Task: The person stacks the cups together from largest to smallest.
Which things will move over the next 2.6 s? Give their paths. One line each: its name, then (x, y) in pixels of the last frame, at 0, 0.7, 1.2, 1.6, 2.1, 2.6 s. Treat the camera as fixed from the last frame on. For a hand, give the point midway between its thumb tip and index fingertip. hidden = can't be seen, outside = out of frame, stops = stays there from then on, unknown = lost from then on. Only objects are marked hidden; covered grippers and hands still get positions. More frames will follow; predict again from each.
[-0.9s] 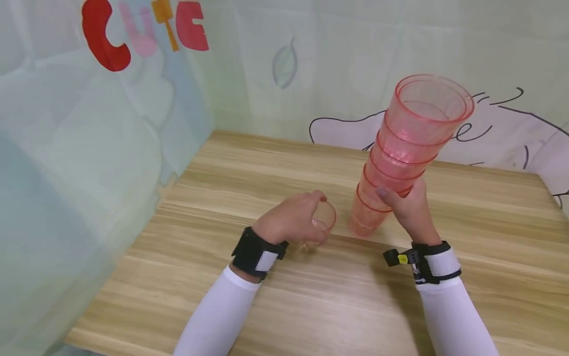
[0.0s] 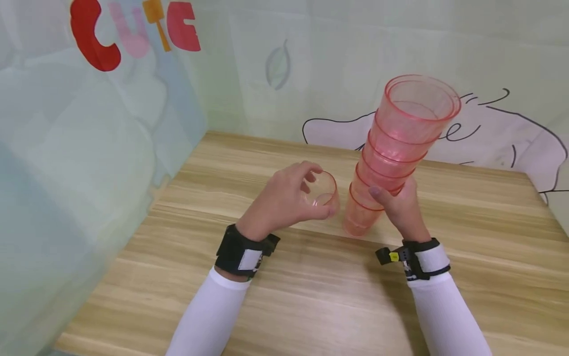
small clear pink plastic cup: (322, 194) (326, 164) (341, 137) (348, 112) (380, 76) hidden
left hand: (317, 192) (309, 158) (310, 123) (314, 100) (337, 70) unknown

